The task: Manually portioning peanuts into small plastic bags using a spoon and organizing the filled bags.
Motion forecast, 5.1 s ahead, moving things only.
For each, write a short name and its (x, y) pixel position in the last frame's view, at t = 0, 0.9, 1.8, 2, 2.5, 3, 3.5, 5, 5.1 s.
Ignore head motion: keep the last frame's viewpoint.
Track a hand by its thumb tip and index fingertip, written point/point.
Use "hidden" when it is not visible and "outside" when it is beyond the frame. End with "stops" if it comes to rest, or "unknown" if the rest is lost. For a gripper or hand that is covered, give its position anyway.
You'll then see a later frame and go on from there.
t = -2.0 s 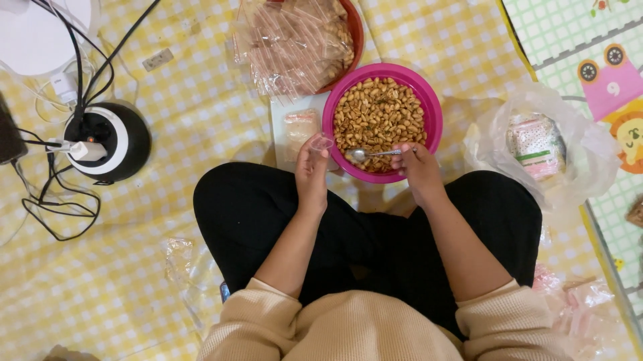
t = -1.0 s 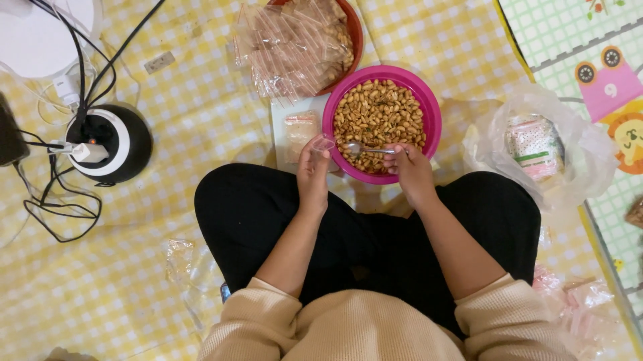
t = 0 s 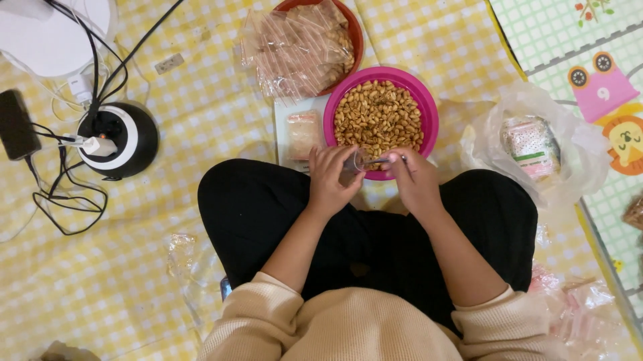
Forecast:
metal spoon: (377, 160) (370, 152) (370, 158) (368, 156) (362, 152) (379, 151) (378, 156) stops
small clear plastic bag: (350, 165) (322, 145) (313, 144) (313, 144) (314, 144) (322, 148) (343, 162) (309, 140) (309, 139)
left hand: (366, 174)/(357, 145) (328, 148)/(318, 128) (318, 144)/(309, 126) (318, 143)/(309, 127) (319, 146)/(310, 128) (319, 145)/(320, 128) (354, 171)/(352, 142) (312, 140)/(304, 122) (312, 141)/(304, 122)
right hand: (391, 156)/(383, 156) (394, 151)/(387, 150) (391, 158)/(383, 157) (395, 153)/(385, 154) (383, 155)/(374, 153) (408, 149)/(397, 146) (407, 149)/(394, 149) (405, 152)/(397, 154) (408, 151)/(399, 152)

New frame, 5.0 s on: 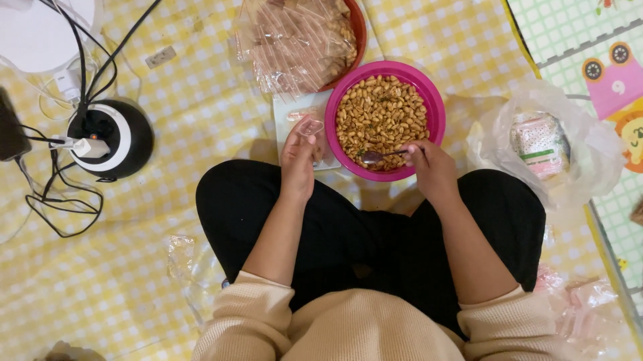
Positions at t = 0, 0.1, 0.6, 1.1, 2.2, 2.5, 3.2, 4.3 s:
metal spoon: (388, 154) (387, 155) (389, 154) (392, 159) (381, 111) (376, 109) (392, 134) (385, 126)
small clear plastic bag: (311, 135) (312, 134) (311, 135) (312, 137) (314, 135) (315, 136) (336, 148) (310, 140)
left hand: (315, 136)/(306, 116) (315, 136)/(307, 117) (315, 135)/(306, 115) (316, 136)/(307, 116) (319, 138)/(312, 119) (320, 139)/(314, 119) (351, 157)/(343, 126) (305, 135)/(303, 122)
right hand: (412, 148)/(404, 149) (414, 147)/(405, 148) (415, 147)/(409, 147) (418, 147)/(413, 151) (404, 112)/(397, 113) (392, 114)/(387, 110) (438, 116)/(422, 123) (409, 132)/(402, 128)

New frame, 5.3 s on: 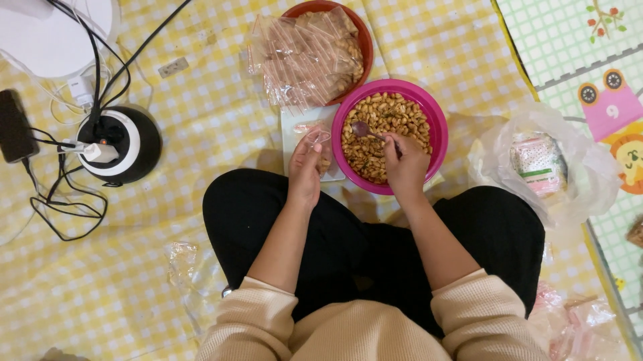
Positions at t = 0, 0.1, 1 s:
right hand: (390, 137)/(385, 132) (394, 137)/(388, 132) (412, 134)/(401, 137)

